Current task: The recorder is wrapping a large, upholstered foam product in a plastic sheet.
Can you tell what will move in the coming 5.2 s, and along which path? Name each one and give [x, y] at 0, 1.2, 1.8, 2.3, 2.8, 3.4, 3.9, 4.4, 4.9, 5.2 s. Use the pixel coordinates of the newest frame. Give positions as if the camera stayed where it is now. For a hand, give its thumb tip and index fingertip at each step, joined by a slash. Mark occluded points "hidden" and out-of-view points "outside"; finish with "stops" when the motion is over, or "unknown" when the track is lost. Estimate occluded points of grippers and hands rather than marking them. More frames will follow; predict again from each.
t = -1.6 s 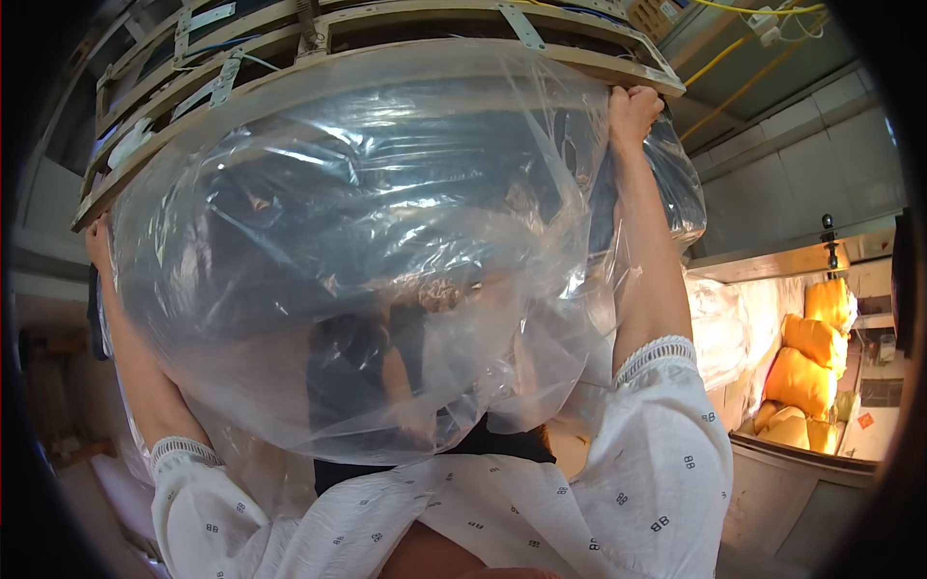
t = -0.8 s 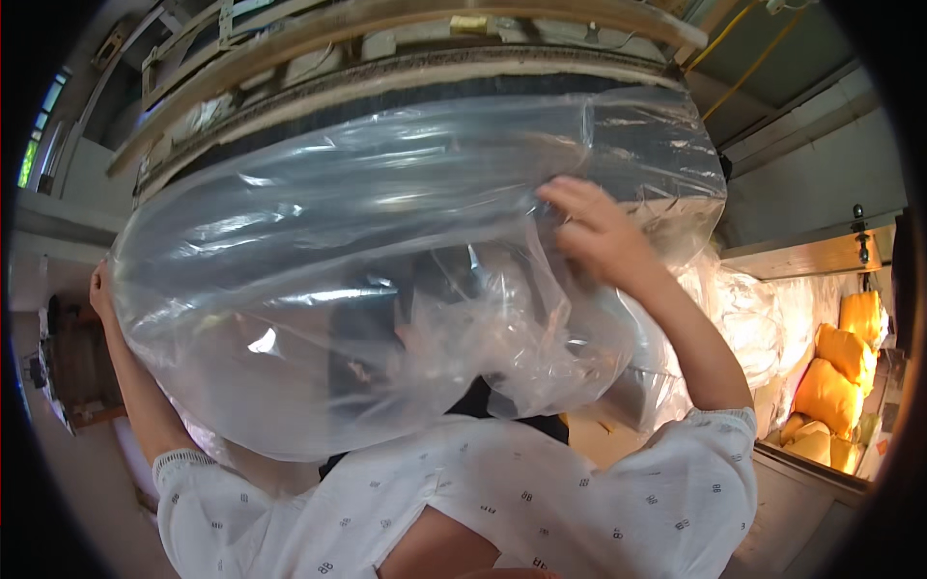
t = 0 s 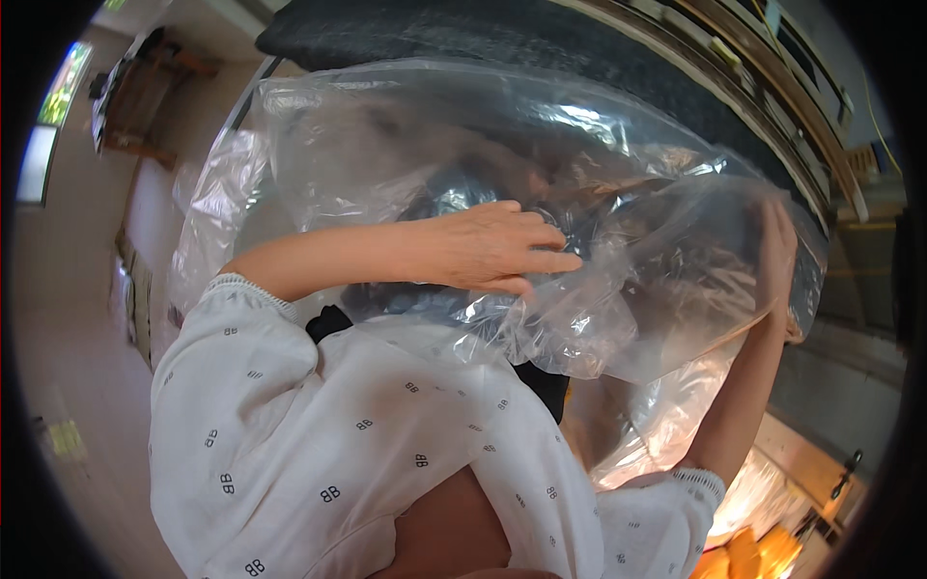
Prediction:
clear plastic sheet: [507, 210] [653, 288] [668, 270] [582, 179] [595, 175] [532, 171] [468, 158] [468, 158] [503, 147] [555, 205]
left hand: [523, 290]/[573, 263] [782, 244]/[792, 236] [769, 168]/[771, 171] [255, 8]/[247, 10] [285, 0]/[291, 4] outside outside outside outside outside
right hand: [769, 201]/[754, 197] [756, 276]/[772, 251] [782, 269]/[792, 245] [793, 289]/[810, 282] [831, 276]/[840, 273] [829, 286]/[824, 293] [546, 261]/[568, 249] [693, 294]/[672, 255] [682, 281]/[684, 273] [834, 468]/[841, 461]

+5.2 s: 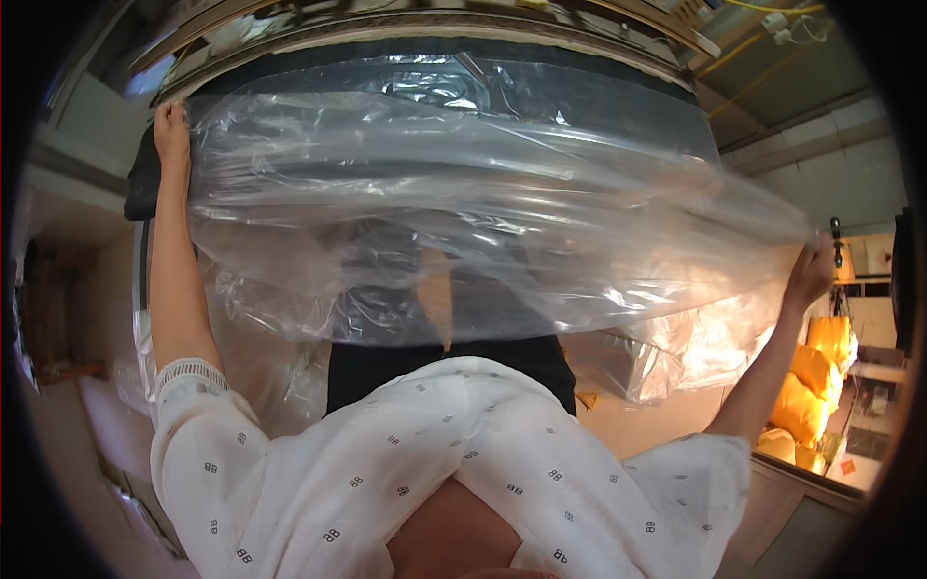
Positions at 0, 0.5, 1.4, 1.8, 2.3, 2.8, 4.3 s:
clear plastic sheet: [456, 210] [468, 180] [469, 205] [450, 211] [437, 212] [393, 148] [420, 142]
left hand: [178, 103]/[181, 105] [103, 199]/[98, 201] [109, 189]/[103, 194] [59, 206]/[64, 202] [55, 250]/[54, 249] [156, 115]/[157, 117] [95, 163]/[95, 173]
right hand: [816, 237]/[818, 229] [681, 154]/[701, 136] [686, 143]/[686, 146] [659, 166]/[656, 164] [649, 138]/[651, 135] [686, 78]/[688, 78] [664, 97]/[668, 105]

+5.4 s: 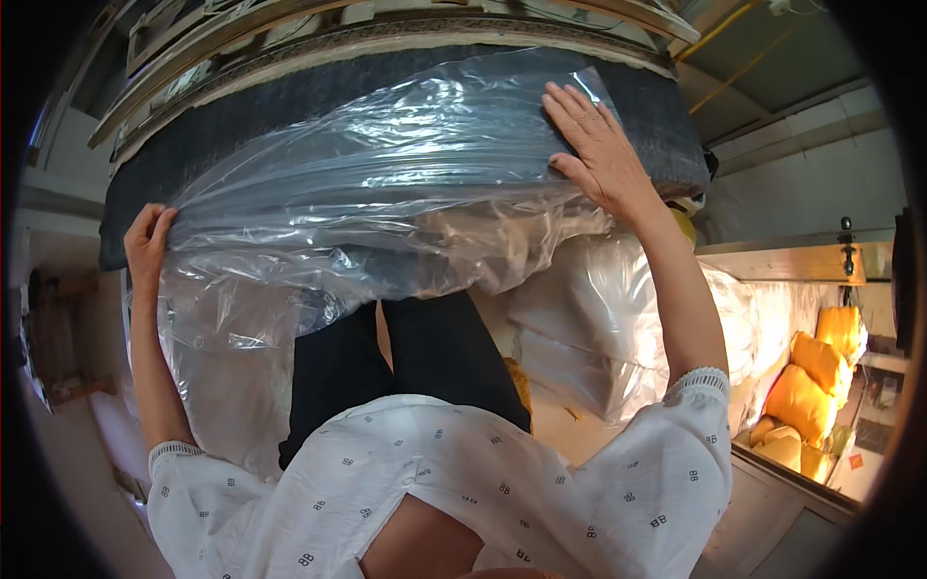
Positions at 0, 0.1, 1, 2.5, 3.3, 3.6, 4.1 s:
clear plastic sheet: [406, 188] [397, 187] [321, 245] [343, 153] [369, 180] [312, 207] [215, 269]
left hand: [171, 214]/[168, 220] [166, 226]/[162, 233] [134, 374]/[130, 367] [163, 110]/[158, 125] [167, 156]/[165, 144] [430, 246]/[431, 242] [99, 342]/[96, 322]
right hand: [555, 156]/[553, 101] [555, 157]/[559, 102] [466, 116]/[464, 90] [581, 30]/[602, 38] [563, 65]/[565, 66] [557, 60]/[563, 60] [355, 196]/[352, 158]

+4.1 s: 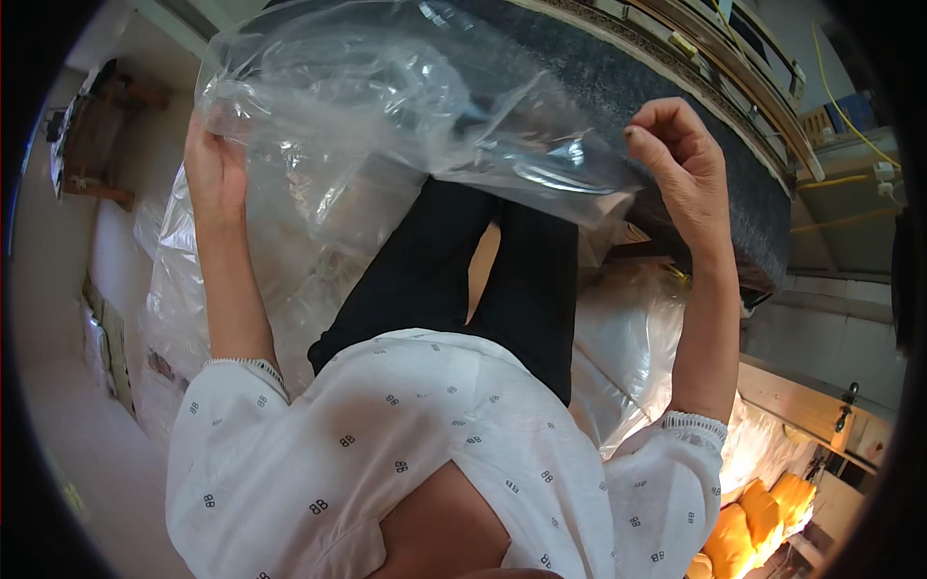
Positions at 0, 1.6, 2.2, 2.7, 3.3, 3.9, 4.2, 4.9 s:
clear plastic sheet: hidden [541, 157] [572, 186] [598, 159] [681, 207] [596, 173] [569, 165] [511, 73]
clear plastic sheet: hidden hidden hidden hidden hidden [660, 362] [662, 369] [727, 447]
left hand: [206, 102]/[215, 82] outside [217, 42]/[212, 42] [254, 0]/outside [494, 25]/outside unknown
right hand: [632, 142]/[638, 117] [729, 328]/[735, 304] [772, 214]/[790, 215] [772, 202]/[788, 202] [769, 237]/[782, 230] [636, 343]/[642, 357] [656, 390]/[654, 386] [713, 402]/[727, 394]

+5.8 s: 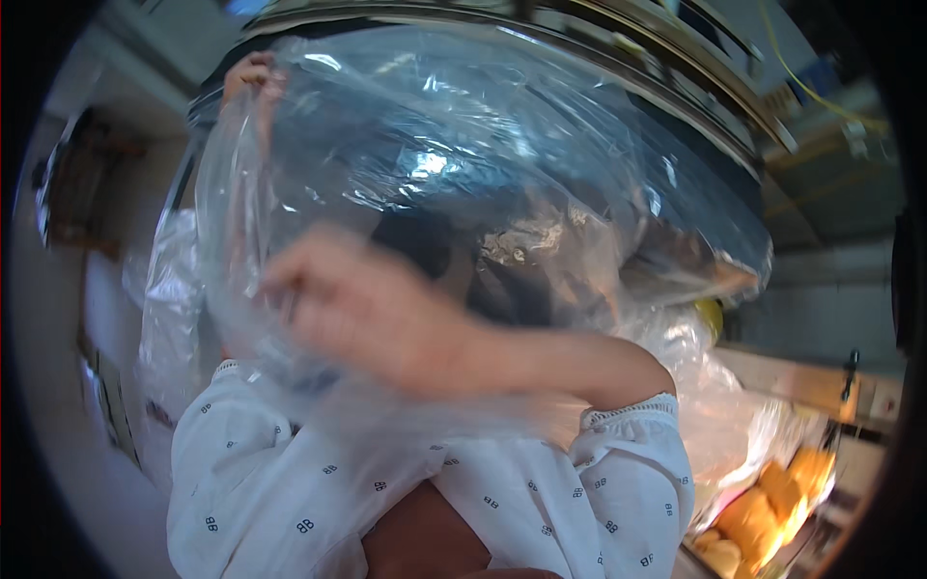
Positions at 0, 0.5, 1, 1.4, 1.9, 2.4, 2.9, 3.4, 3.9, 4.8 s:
clear plastic sheet: [413, 232] [380, 207] [401, 200] [391, 198] [363, 194] [354, 191] [341, 159] [345, 158] [346, 155] [397, 171]
left hand: [269, 85]/[272, 74] [301, 142]/[297, 115] [336, 93]/[335, 91] [345, 74]/[347, 64] [312, 59]/[321, 46] [298, 56]/[305, 46] [213, 122]/[212, 124] [217, 112]/[215, 113] [209, 111]/[208, 112] [219, 67]/[215, 66]
right hand: [304, 321]/[277, 290] [455, 167]/[455, 113] [452, 164]/[459, 110] unknown

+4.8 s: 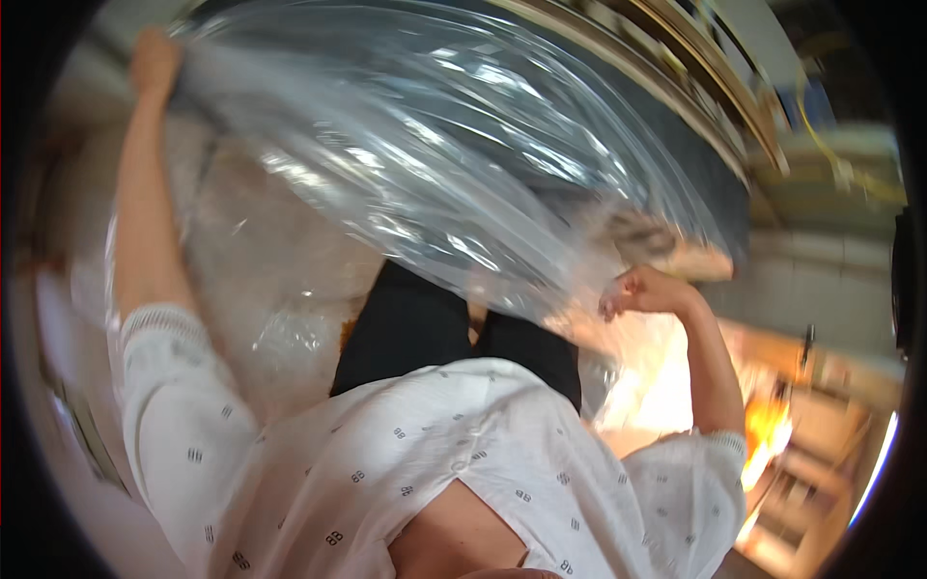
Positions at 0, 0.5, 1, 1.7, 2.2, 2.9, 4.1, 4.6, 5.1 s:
clear plastic sheet: [427, 174] [525, 204] [516, 207] [505, 203] [498, 205] [460, 215] [480, 213] [515, 210] [479, 159]
left hand: [165, 40]/[159, 40] [165, 37]/[157, 36] [141, 56]/[132, 59] [119, 61]/[112, 68] unknown
right hand: [611, 309]/[609, 312] [758, 285]/[759, 271] [715, 234]/[716, 234] [702, 236]/[699, 238] [709, 255]/[703, 264] [680, 209]/[678, 213] [745, 189]/[748, 190] [745, 187]/[748, 189] [745, 195]/[745, 197]

